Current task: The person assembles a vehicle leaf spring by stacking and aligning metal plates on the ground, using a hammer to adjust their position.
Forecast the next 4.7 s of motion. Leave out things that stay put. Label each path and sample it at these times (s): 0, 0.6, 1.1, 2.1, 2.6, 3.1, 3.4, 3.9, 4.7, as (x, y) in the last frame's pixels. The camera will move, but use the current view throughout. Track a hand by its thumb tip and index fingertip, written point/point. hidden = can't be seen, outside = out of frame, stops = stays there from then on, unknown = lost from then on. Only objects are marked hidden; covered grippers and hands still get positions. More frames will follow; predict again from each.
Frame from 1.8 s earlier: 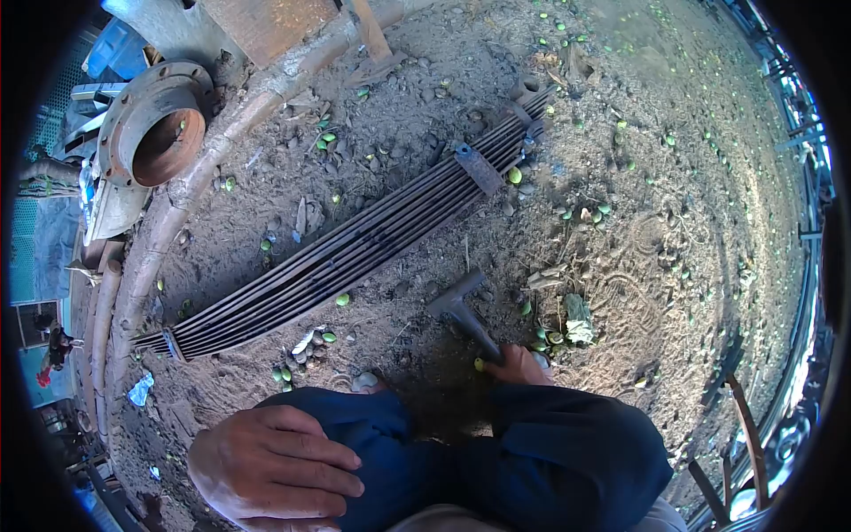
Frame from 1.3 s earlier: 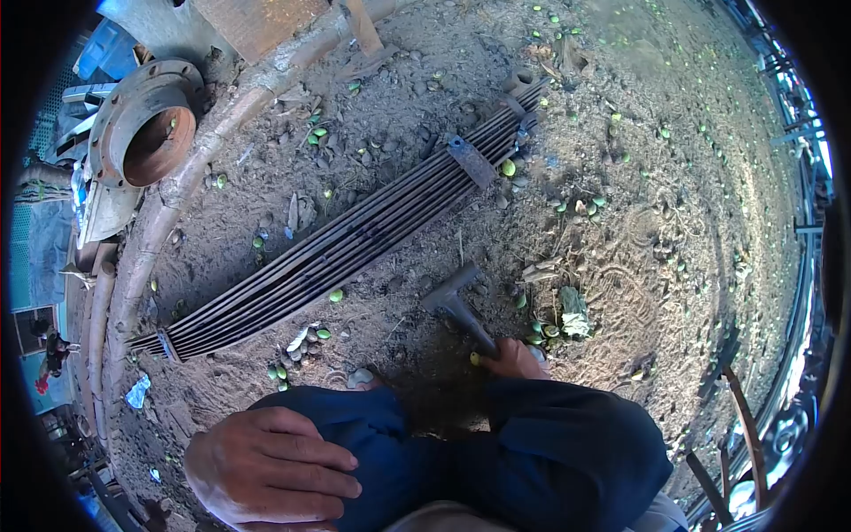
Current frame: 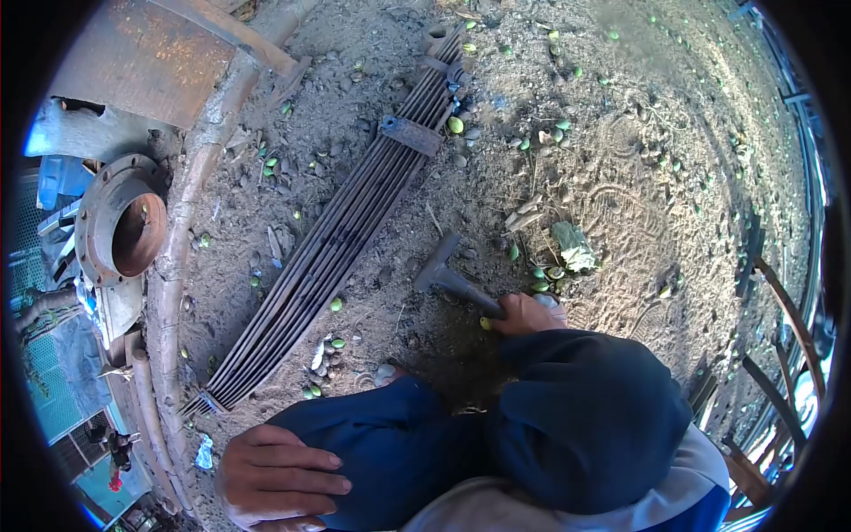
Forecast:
steel hammer: (452, 282) (452, 284) (581, 232) hidden hidden hidden hidden hidden hidden
rusty leaf spring stack: (332, 237) (332, 237) (332, 237) (332, 237) (332, 275) (318, 284) (342, 293) (350, 315) (358, 320)
left hand: outside/(327, 500) (311, 531)/(310, 511) (313, 356)/(317, 350) (276, 374)/(278, 360) (260, 381)/(267, 374) (260, 376)/(265, 368) (266, 369)/(267, 364) (260, 380)/(254, 374) (241, 368)/(265, 370)
right hand: (493, 322)/(504, 313) (489, 326)/(503, 313) (564, 291)/(575, 282) (496, 289)/(504, 293) (319, 398)/(327, 395) (308, 328)/(318, 334) (323, 297)/(330, 311) (352, 258)/(350, 264) (307, 265)/(318, 273)

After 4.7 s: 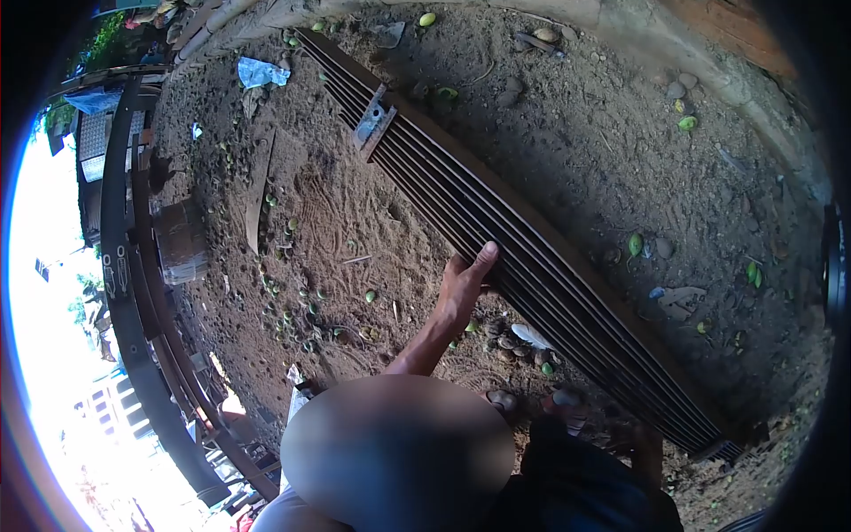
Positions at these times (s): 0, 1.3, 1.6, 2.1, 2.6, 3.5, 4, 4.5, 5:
rusty leaf spring stack: (532, 259) (578, 218) (588, 225) (557, 260) (553, 261) (540, 279) (523, 268) (500, 259) (469, 258)
left hand: (493, 243)/(488, 257) (557, 248)/(539, 241) (554, 251)/(543, 246) (546, 253)/(524, 253) (544, 247)/(525, 241) (501, 290)/(491, 284) (422, 310)/(421, 304) (394, 306)/(401, 315) (259, 128)/(271, 136)
right hand: (655, 419)/(644, 421) (602, 351)/(640, 326) (603, 358)/(646, 328) (605, 360)/(631, 330) (622, 376)/(654, 349) (578, 398)/(615, 355) (576, 400)/(604, 345) (576, 398)/(604, 340) (574, 398)/(608, 339)

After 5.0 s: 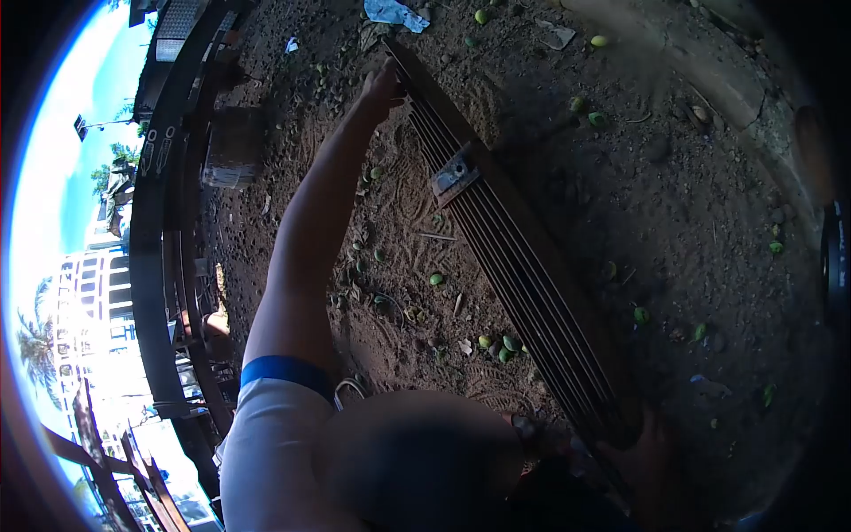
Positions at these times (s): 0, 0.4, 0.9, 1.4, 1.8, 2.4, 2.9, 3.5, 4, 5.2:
rusty leaf spring stack: (527, 277) (510, 289) (507, 302) (518, 324) (526, 297) (541, 378) (519, 353) (512, 395) (505, 446) (603, 414)
left hand: (392, 61)/(397, 75) (421, 63)/(424, 67) (423, 61)/(432, 65) (408, 52)/(432, 63) (419, 75)/(439, 81) (315, 51)/(310, 56) (287, 52)/(290, 57) (226, 94)/(229, 96) (216, 107)/(236, 97) (405, 93)/(428, 87)
right hand: (602, 449)/(648, 406) (603, 448)/(648, 408) (603, 448)/(646, 409) (605, 441)/(650, 439) (494, 366)/(489, 370) (546, 424)/(549, 399) (542, 425)/(537, 400) (562, 461)/(577, 432) (539, 516)/(561, 489) (446, 504)/(458, 493)

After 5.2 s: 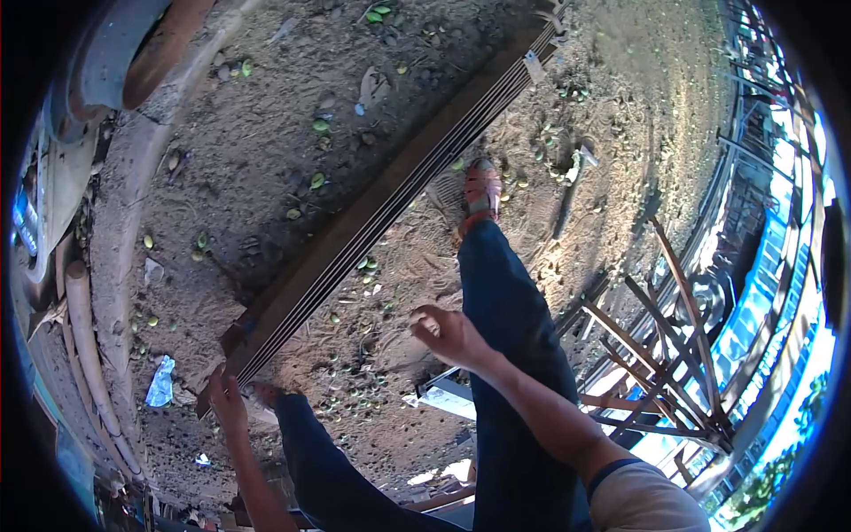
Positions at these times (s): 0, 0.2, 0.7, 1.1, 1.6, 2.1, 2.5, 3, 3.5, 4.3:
rusty leaf spring stack: (379, 206) (394, 187) (393, 191) (385, 216) (371, 221) (380, 206) (370, 217) (393, 241) (411, 288) (320, 136)
left hand: (226, 377)/(219, 365) (225, 372)/(217, 363) (232, 398)/(218, 373) (236, 417)/(227, 399) (196, 391)/(182, 370) (214, 373)/(213, 376) (219, 380)/(221, 379) (230, 454)/(233, 461) (278, 526)/outside (235, 441)/(225, 426)
right hand: (416, 328)/(416, 317) (421, 328)/(422, 319) (423, 333)/(423, 321) (413, 341)/(413, 334) (410, 347)/(412, 342) (407, 346)/(410, 342) (398, 352)/(401, 347) (381, 323)/(350, 332) (414, 350)/(362, 357) (417, 380)/(420, 370)

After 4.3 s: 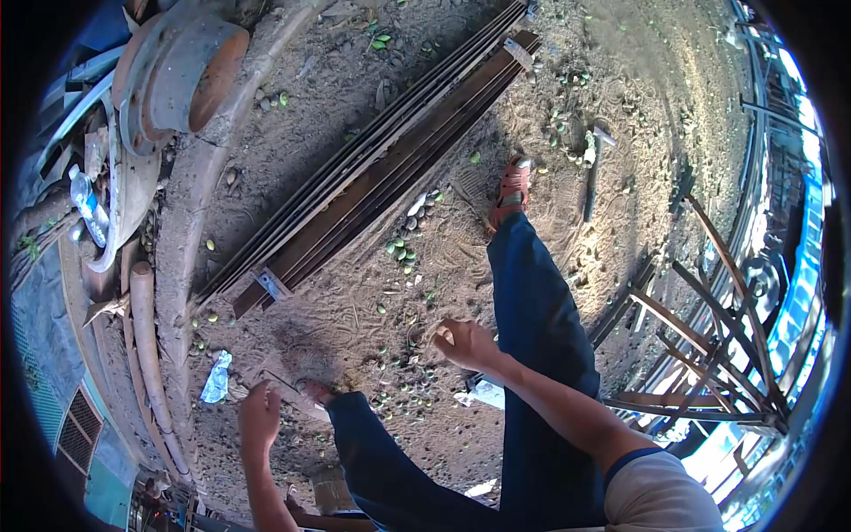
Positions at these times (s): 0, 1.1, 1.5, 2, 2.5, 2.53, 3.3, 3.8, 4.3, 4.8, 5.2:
left hand: (271, 390)/(265, 379) (362, 337)/(358, 331) (364, 340)/(361, 335) (404, 342)/(404, 343) (378, 325)/(379, 325) (382, 325)/(382, 325) (391, 317)/(387, 314) (532, 326)/(526, 327) (585, 272)/(575, 269) (551, 328)/(543, 322) (536, 339)/(528, 332)
right hand: (439, 337)/(444, 331) (427, 318)/(427, 317) (412, 316)/(409, 314) (416, 300)/(411, 299) (421, 289)/(415, 291) (423, 287)/(416, 289) (450, 274)/(439, 270) (545, 183)/(535, 184) (583, 203)/(574, 202) (580, 201)/(574, 205) (542, 186)/(537, 190)

